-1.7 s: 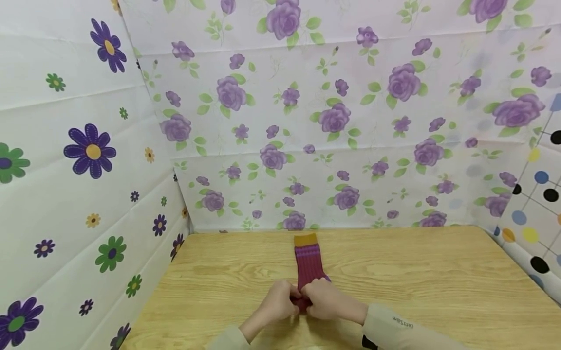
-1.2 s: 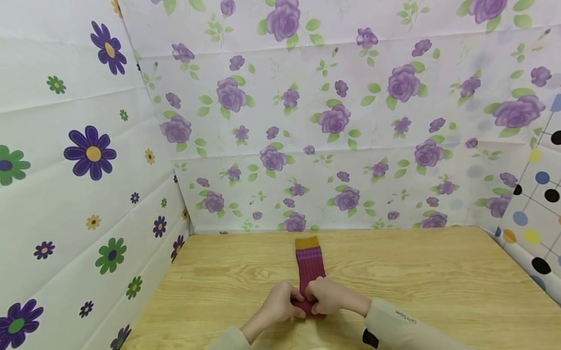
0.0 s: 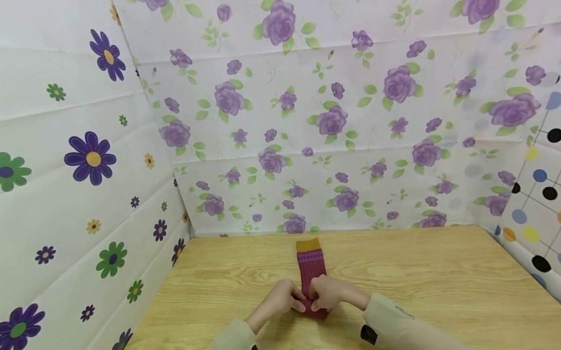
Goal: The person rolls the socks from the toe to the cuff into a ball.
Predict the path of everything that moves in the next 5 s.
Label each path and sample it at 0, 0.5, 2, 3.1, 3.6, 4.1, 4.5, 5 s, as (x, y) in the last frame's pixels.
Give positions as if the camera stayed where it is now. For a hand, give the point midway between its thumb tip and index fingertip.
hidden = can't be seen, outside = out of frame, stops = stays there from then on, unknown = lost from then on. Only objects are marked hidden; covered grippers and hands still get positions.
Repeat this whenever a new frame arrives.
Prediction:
left hand: (302, 302) (301, 301) (298, 296) (304, 289) (303, 292) (304, 290) (309, 286) (309, 291)

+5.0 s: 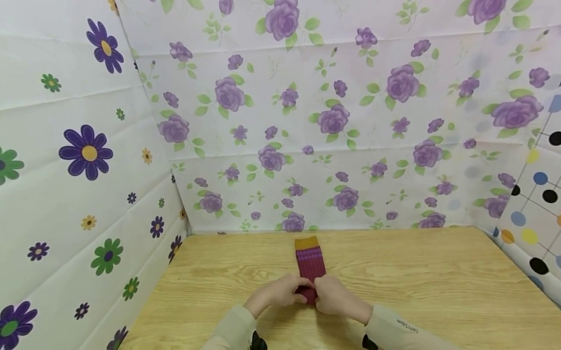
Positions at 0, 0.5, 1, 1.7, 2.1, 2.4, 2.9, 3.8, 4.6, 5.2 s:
magenta socks with mustard cuffs: (310, 271) (311, 271) (311, 271) (312, 269) (312, 267) (312, 267) (317, 269) stops

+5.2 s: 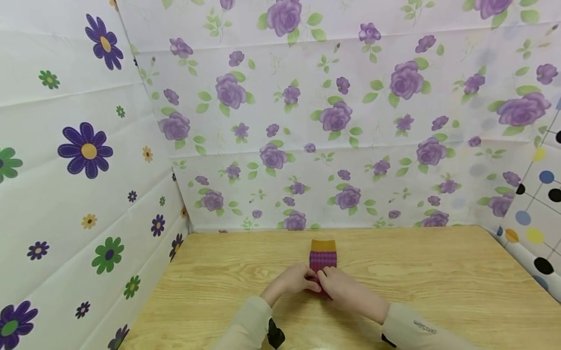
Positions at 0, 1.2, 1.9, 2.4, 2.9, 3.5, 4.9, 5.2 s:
right hand: (319, 288) (323, 282) (323, 281) (322, 286) (323, 281) (325, 282) stops

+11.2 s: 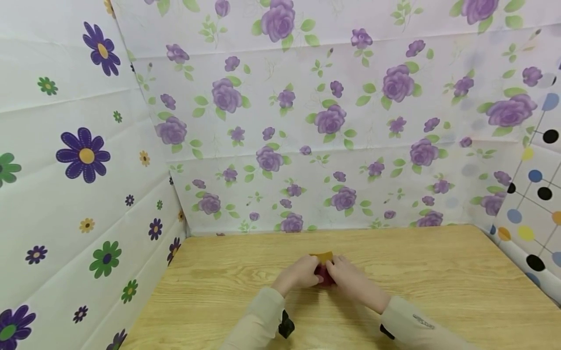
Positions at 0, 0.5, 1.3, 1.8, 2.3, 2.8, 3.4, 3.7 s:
magenta socks with mustard cuffs: (323, 270) (325, 272) (328, 280) (331, 283) (333, 282) (332, 280) stops
left hand: (316, 274) (317, 274) (321, 280) (323, 280) (324, 283) (323, 282) (327, 278) (327, 273)
right hand: (324, 274) (327, 272) (331, 281) (332, 284) (332, 282) (330, 278) stops

